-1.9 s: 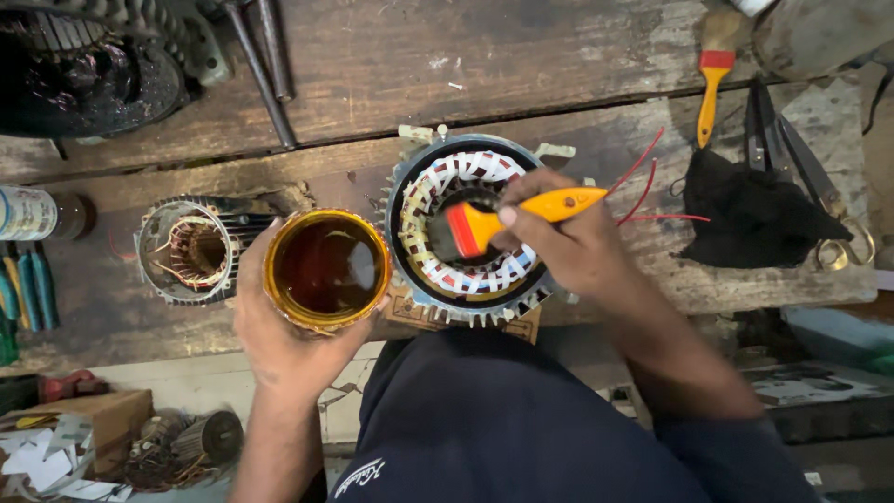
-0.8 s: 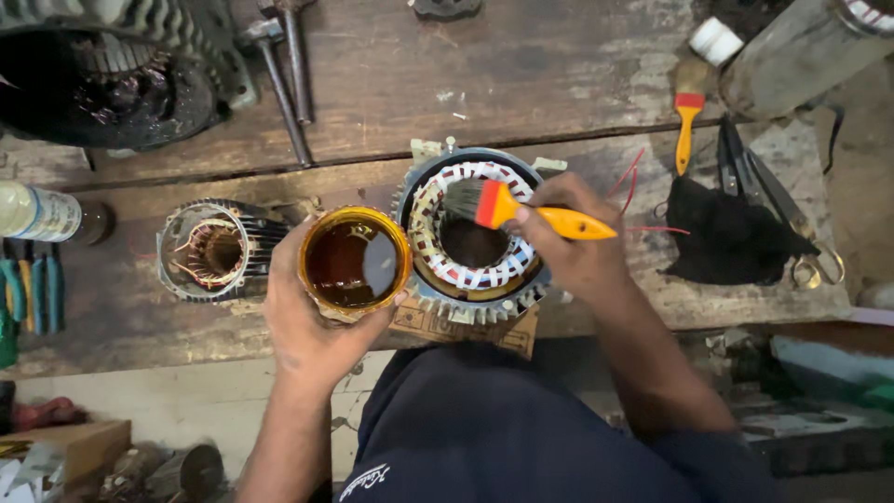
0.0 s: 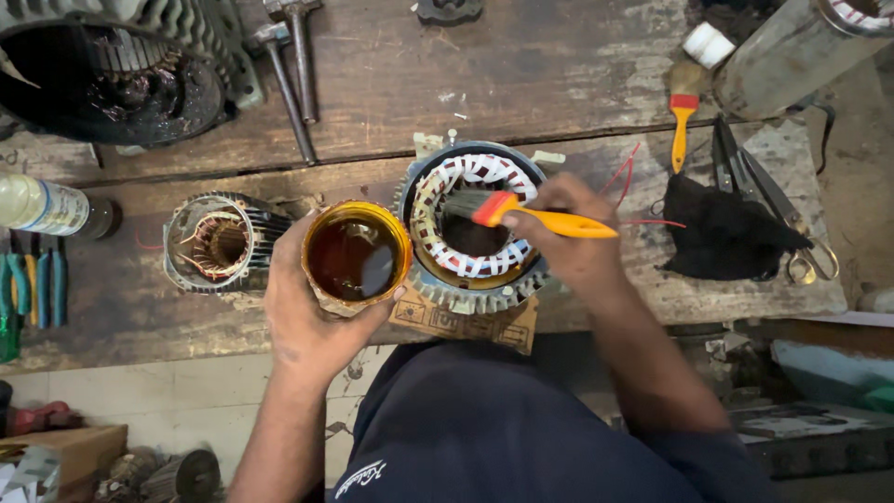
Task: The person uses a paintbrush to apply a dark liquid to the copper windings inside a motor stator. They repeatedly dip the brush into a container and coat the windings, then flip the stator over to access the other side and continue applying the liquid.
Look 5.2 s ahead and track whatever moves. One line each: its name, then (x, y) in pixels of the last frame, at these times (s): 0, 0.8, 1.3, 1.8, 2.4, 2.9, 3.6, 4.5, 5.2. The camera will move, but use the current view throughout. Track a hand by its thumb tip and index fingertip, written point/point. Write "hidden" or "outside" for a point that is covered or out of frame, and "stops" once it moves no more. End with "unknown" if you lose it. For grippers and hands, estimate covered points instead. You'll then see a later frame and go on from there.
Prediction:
amber varnish container: (356, 256) (368, 256) (364, 252) (367, 207) (395, 173) (396, 164) (410, 162) (388, 152) (402, 153)
orange-handled paintbrush with dark bristles: (525, 217) (489, 218) (512, 213) (546, 186) (473, 159) (503, 174) (599, 211) (555, 228) (438, 130)
left hand: (396, 289)/(319, 218) (396, 290)/(325, 214) (392, 288)/(318, 212) (400, 248)/(324, 166) (403, 223)/(360, 121) (397, 215)/(362, 113) (405, 210)/(373, 114) (407, 190)/(346, 113) (415, 196)/(364, 115)
right hand: (509, 214)/(536, 210) (465, 218)/(499, 215) (485, 212)/(516, 205) (524, 175)/(553, 176) (471, 163)/(486, 140) (510, 168)/(525, 160) (634, 210)/(641, 200) (557, 243)/(580, 229) (417, 143)/(448, 128)

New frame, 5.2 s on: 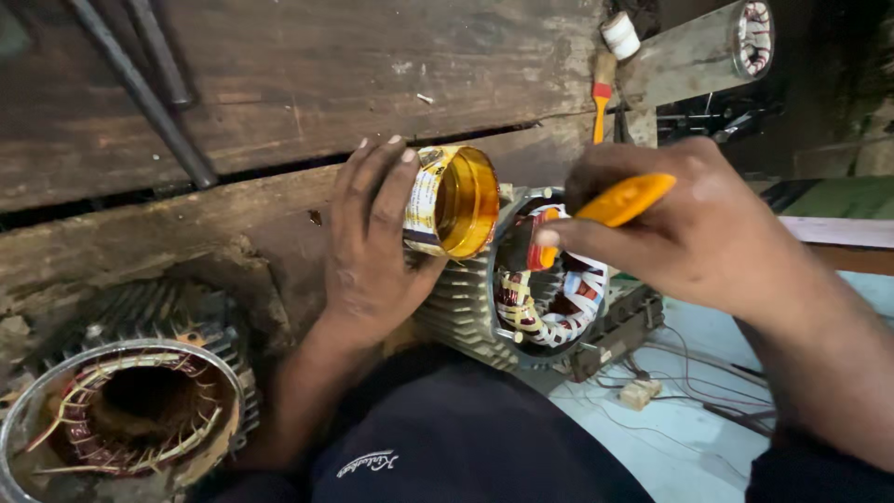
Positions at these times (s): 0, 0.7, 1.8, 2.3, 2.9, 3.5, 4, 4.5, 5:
amber varnish container: (450, 203) (450, 204) (472, 227) (495, 280) (533, 311) (520, 315) (527, 306) stops
orange-handled paintbrush with dark bristles: (587, 221) (575, 192) (628, 204) (630, 274) (642, 258) (623, 236) (574, 184) (599, 230) (578, 233)
left hand: (444, 244)/(410, 158) (444, 250)/(412, 158) (459, 268)/(446, 186) (489, 306)/(481, 259) (519, 332)/(531, 307) (511, 335)/(513, 315) (519, 328)/(518, 301) (514, 334)/(529, 307) (512, 338)/(525, 308)
right hand: (556, 234)/(590, 214) (532, 211)/(578, 193) (645, 204)/(645, 195) (629, 290)/(628, 270) (633, 276)/(638, 256) (624, 252)/(629, 221) (579, 185)/(584, 156) (594, 237)/(603, 219) (572, 248)/(577, 227)

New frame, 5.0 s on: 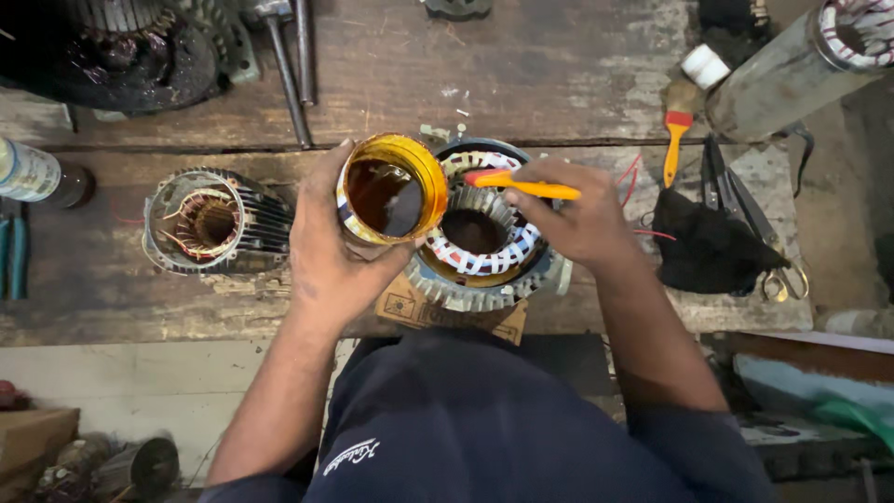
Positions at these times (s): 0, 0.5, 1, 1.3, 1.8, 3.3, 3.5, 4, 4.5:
amber varnish container: (391, 191) (398, 196) (427, 194) (454, 203) (453, 197) (364, 180) (365, 180) (366, 187) (359, 211)
orange-handled paintbrush with dark bristles: (514, 184) (511, 188) (659, 178) (521, 171) (545, 167) (586, 98) (586, 86) (539, 151) (511, 195)
left hand: (405, 238)/(342, 147) (414, 242)/(349, 150) (432, 246)/(380, 143) (451, 249)/(415, 150) (444, 245)/(416, 148) (386, 228)/(314, 140) (385, 229)/(311, 140) (388, 237)/(309, 150) (383, 261)/(299, 173)
right hand: (507, 197)/(514, 179) (504, 198)/(516, 183) (683, 175)/(721, 146) (508, 171)/(529, 152) (549, 155)/(561, 135) (601, 83)/(598, 71) (592, 74)/(588, 65) (548, 163)/(546, 139) (513, 209)/(511, 187)

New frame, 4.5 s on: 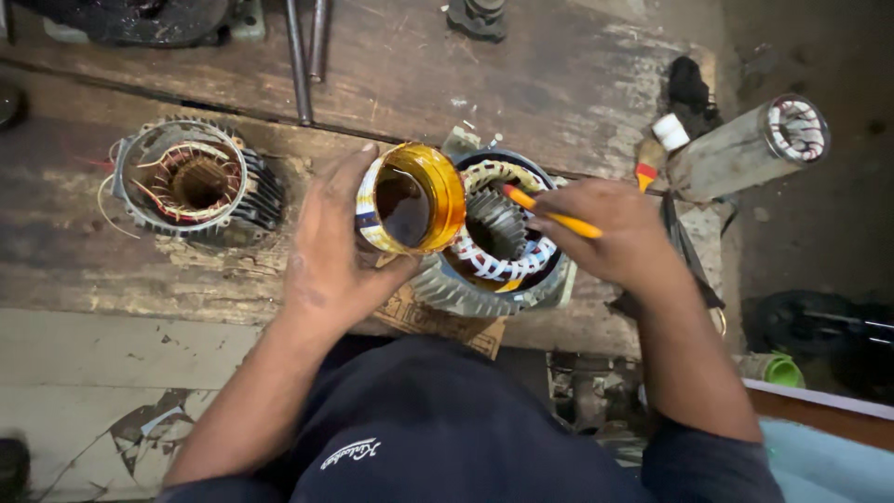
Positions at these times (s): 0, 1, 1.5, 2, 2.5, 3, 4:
amber varnish container: (409, 200) (424, 156) (496, 72) (510, 85) (507, 88) (506, 76) (495, 106)
orange-handled paintbrush with dark bristles: (542, 211) (621, 217) (626, 187) (608, 157) (612, 156) (600, 171) (648, 214)
left hand: (413, 255)/(368, 149) (425, 215)/(382, 99) (489, 128)/(478, 11) (500, 136)/(497, 28) (498, 139)/(490, 36) (505, 127)/(491, 26) (482, 154)/(489, 37)
right hand: (542, 225)/(544, 204) (620, 223)/(627, 211) (634, 206)/(637, 182) (617, 171)/(605, 155) (617, 176)/(597, 157) (622, 177)/(605, 166) (667, 203)/(663, 206)

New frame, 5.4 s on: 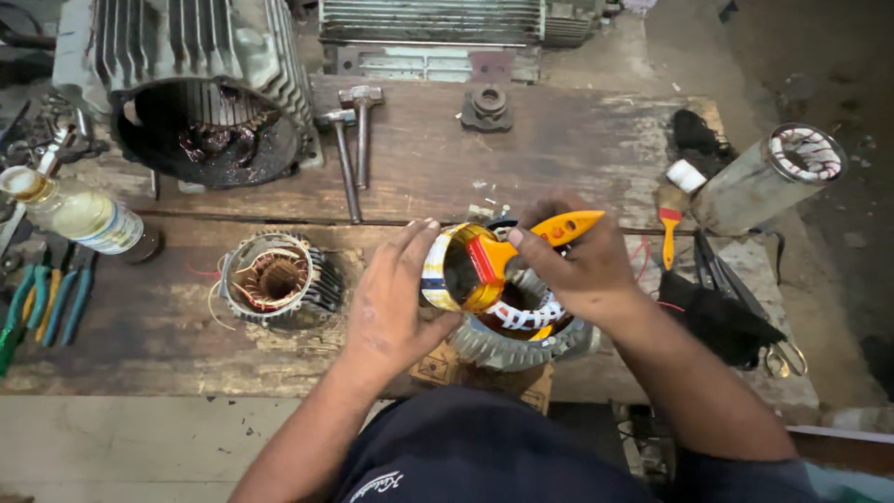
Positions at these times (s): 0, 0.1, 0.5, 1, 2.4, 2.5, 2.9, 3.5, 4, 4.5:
amber varnish container: (460, 268) (459, 268) (448, 271) (439, 290) (399, 310) (401, 308) (407, 300) (409, 282) (391, 251) (379, 257)
orange-handled paintbrush with dark bristles: (520, 245) (517, 244) (561, 243) (605, 263) (512, 306) (523, 325) (533, 346) (603, 292) (588, 299) (599, 288)
left hand: (456, 318)/(431, 225) (452, 318)/(428, 226) (444, 317)/(415, 233) (441, 337)/(403, 259) (418, 354)/(357, 286) (420, 353)/(359, 283) (422, 345)/(366, 272) (426, 323)/(373, 250) (433, 297)/(369, 227) (421, 310)/(359, 232)
right hand: (518, 237)/(529, 223) (507, 239)/(519, 230) (579, 224)/(586, 216) (633, 243)/(628, 239) (510, 317)/(515, 300) (520, 339)/(522, 321) (546, 370)/(540, 351) (599, 286)/(599, 277) (594, 296)/(591, 291) (605, 280)/(603, 278)

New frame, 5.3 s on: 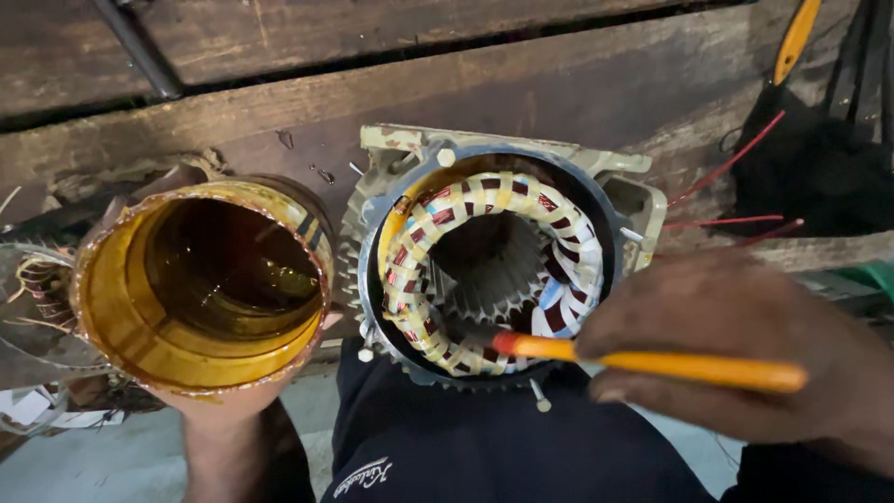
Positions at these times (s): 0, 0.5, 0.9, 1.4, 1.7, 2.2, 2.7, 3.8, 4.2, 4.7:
amber varnish container: (207, 284) (205, 286) (213, 289) (208, 318) (221, 329) (260, 228) (240, 237) (270, 360) (241, 400) (246, 420)
orange-handled paintbrush with dark bristles: (608, 356) (574, 304) (570, 315) (577, 318) (565, 314) (600, 324) (736, 451) (726, 459) (614, 464) (547, 411)
left hand: (323, 331)/(126, 262) (326, 329)/(122, 253) (329, 331)/(140, 256) (329, 345)/(116, 295) (336, 357)/(131, 294) (312, 320)/(177, 155) (315, 318)/(166, 170) (321, 374)/(144, 334) (310, 404)/(118, 390) (314, 419)/(120, 423)
right hand: (607, 400)/(591, 357) (588, 312)/(579, 302) (593, 310)/(583, 301) (578, 331)/(562, 305) (547, 332)/(531, 311) (587, 367)/(561, 329) outside/(814, 472) (747, 484)/(766, 464) (608, 460)/(639, 475) (526, 405)/(563, 422)

